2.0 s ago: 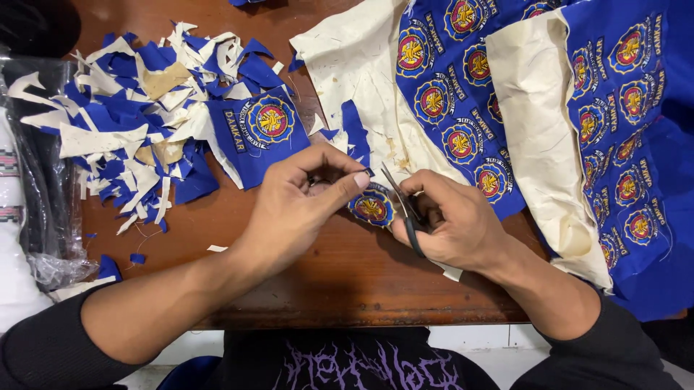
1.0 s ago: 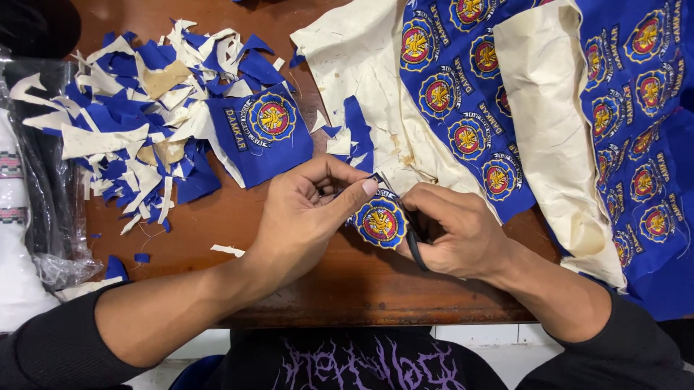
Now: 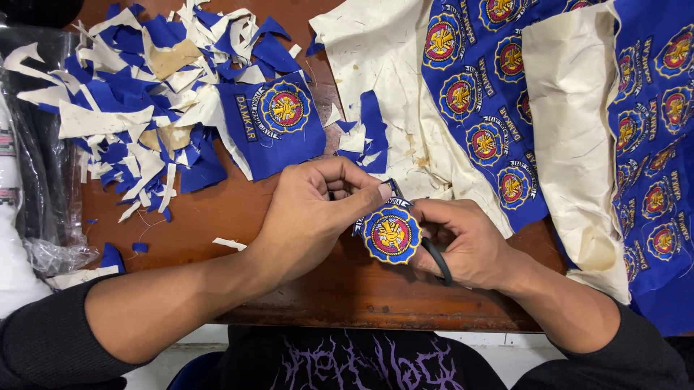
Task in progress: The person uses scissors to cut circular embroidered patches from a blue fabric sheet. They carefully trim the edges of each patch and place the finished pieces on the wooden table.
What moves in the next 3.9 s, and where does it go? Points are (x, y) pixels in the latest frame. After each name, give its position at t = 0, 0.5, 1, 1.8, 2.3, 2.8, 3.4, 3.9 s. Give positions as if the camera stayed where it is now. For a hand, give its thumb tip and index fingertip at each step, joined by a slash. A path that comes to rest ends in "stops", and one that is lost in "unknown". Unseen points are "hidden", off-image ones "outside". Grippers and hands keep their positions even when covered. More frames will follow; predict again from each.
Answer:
black-handled scissors: (424, 238) (424, 238) (424, 237) (423, 238) (424, 236) (425, 239) (424, 237) (428, 206)
round embroidered DAMKAR patch: (390, 232) (390, 232) (391, 231) (390, 233) (391, 233) (391, 234) (392, 233) (387, 214)
left hand: (387, 189)/(379, 199) (387, 190)/(379, 200) (386, 188)/(378, 200) (389, 190)/(379, 202) (388, 188)/(379, 200) (389, 191)/(378, 203) (391, 193)/(380, 202) (380, 177)/(377, 177)
right hand: (398, 251)/(409, 242) (397, 249)/(404, 242) (393, 250)/(400, 245) (400, 251)/(409, 244) (399, 249)/(412, 244) (398, 253)/(407, 240) (396, 248)/(409, 241) (406, 217)/(406, 215)

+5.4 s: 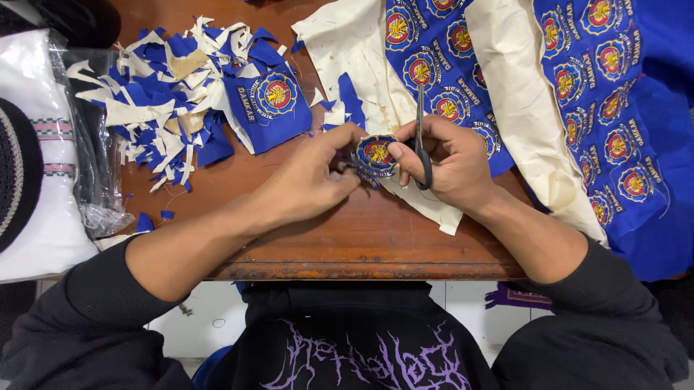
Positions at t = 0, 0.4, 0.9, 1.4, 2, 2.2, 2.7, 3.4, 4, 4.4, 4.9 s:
black-handled scissors: (420, 144) (414, 147) (408, 154) (400, 153) (403, 147) (401, 150) (394, 156) (407, 141) (388, 175) (384, 169) (402, 140)
round embroidered DAMKAR patch: (376, 156) (370, 167) (366, 146) (381, 154) (380, 151) (379, 153) (377, 165) (358, 130) (388, 126) (382, 109) (352, 104)
left hand: (358, 177)/(375, 157) (367, 142)/(356, 180) (352, 138)/(362, 139) (369, 152)/(380, 159) (367, 145)/(377, 145) (367, 151)/(375, 154) (371, 161)/(383, 164) (345, 130)/(359, 122) (399, 216)/(397, 126) (389, 204)/(392, 115) (353, 122)/(334, 69)
right hand: (393, 150)/(396, 141) (388, 155)/(391, 146) (384, 158)/(384, 143) (380, 152)/(386, 144) (383, 150)/(389, 144) (383, 151)/(385, 144) (381, 161)/(391, 147) (384, 146)/(395, 134) (371, 186)/(387, 148) (371, 189)/(372, 149) (394, 155)/(398, 109)

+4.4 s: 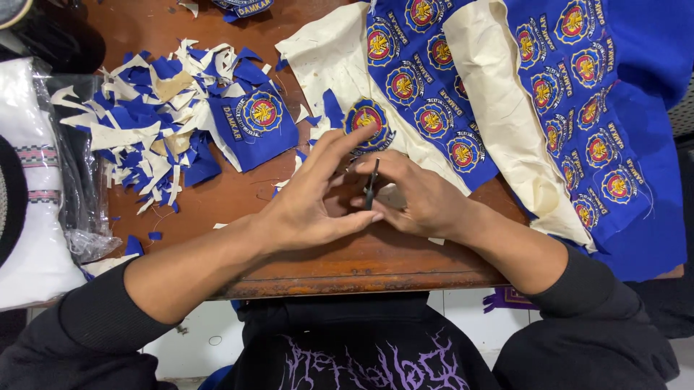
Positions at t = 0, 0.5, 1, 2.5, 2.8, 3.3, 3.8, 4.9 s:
black-handled scissors: (371, 184) (387, 156) (377, 144) stops
round embroidered DAMKAR patch: (365, 126) (336, 123) (324, 114) (336, 129) stops
left hand: (378, 218)/(376, 131) (338, 139)/(317, 90) (320, 128)/(315, 109) (332, 149)/(348, 149) (332, 149)/(351, 142) (335, 149)/(344, 164) (335, 149)/(351, 149) (334, 149)/(349, 152)
right hand: (359, 204)/(357, 165) (381, 169)/(381, 126) (375, 166)/(357, 128) (374, 170)/(365, 131) (374, 168)/(364, 129) (373, 170)/(362, 131) (381, 153)/(364, 129) (372, 163)/(362, 128)

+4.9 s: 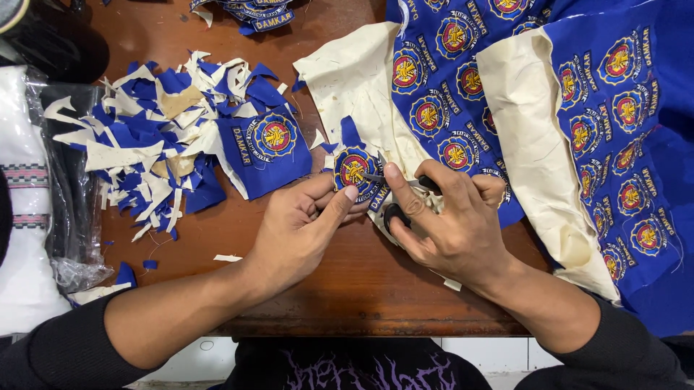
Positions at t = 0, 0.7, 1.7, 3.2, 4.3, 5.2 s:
black-handled scissors: (399, 190) (407, 185) (396, 193) (396, 190) (396, 189) (421, 175)
left hand: (354, 193)/(369, 195) (356, 191)/(371, 189) (351, 187)/(361, 200) (356, 190)/(349, 189) (350, 182)/(343, 185) (352, 179)/(358, 177)
right hand: (393, 205)/(386, 170) (402, 198)/(405, 157) (388, 209)/(380, 170) (397, 205)/(403, 184) (410, 195)/(397, 176) (407, 192)/(423, 158)

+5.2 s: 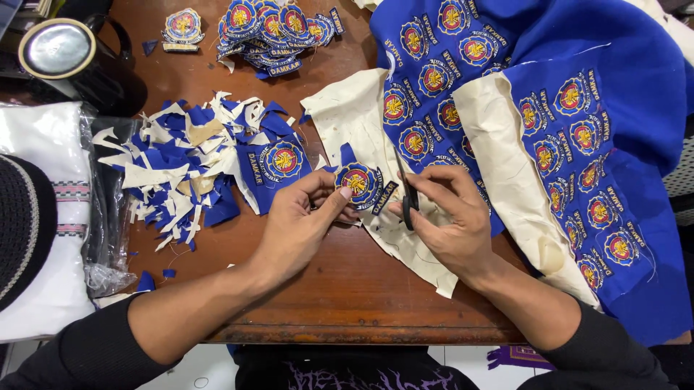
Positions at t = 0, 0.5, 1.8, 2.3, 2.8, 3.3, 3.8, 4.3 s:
black-handled scissors: (407, 186) (399, 211) (398, 211) (397, 204) (398, 201) (411, 195) (419, 186) (411, 190)
round embroidered DAMKAR patch: (359, 184) (376, 215) (374, 220) (367, 206) (369, 199) (378, 189) (385, 178) (378, 184)
left hand: (349, 191)/(354, 190) (363, 215)/(367, 215) (370, 208)/(360, 174) (351, 187)/(352, 162) (354, 171)/(359, 159) (359, 176)/(364, 167) (366, 190)/(371, 188) (368, 193)/(367, 192)
right hand: (396, 202)/(408, 172) (388, 228)/(391, 210) (388, 228)/(385, 209) (387, 224)/(384, 206) (387, 223)/(385, 205) (395, 212)/(395, 192) (403, 200)/(406, 179) (396, 206)/(400, 184)

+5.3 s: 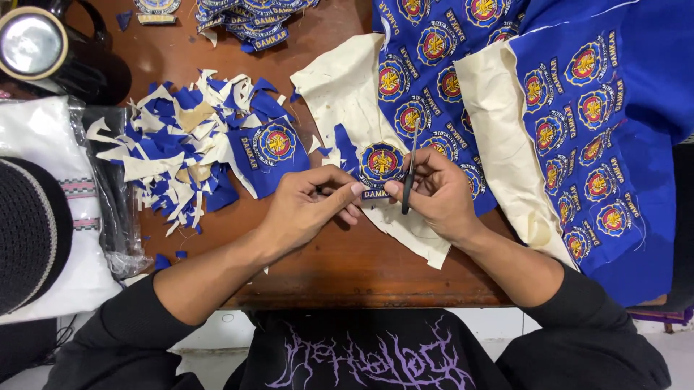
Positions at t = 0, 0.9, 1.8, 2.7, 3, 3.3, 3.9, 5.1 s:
black-handled scissors: (410, 173) (405, 176) (397, 184) (411, 173) (401, 187) (397, 187) (383, 193) (397, 123)
round embroidered DAMKAR patch: (382, 168) (376, 171) (371, 183) (240, 33) (221, 10) (215, 15) stops
blue fabric square with emblem: (269, 153) (269, 153) (269, 153) (269, 153) (269, 153) (269, 153) (309, 98) (336, 124)
left hand: (357, 189)/(361, 192) (357, 190)/(364, 190) (350, 184)/(352, 173) (208, 39)/(210, 62) outside/(156, 20) (273, 124)/(278, 97) (282, 81)/(278, 80) (331, 134)/(325, 117)
right hand: (389, 188)/(401, 170) (388, 187)/(400, 172) (378, 202)/(387, 180) (389, 200)/(391, 158) (379, 211)/(377, 172) (380, 211)/(375, 174) (376, 213)/(379, 183) (373, 141)/(387, 114)

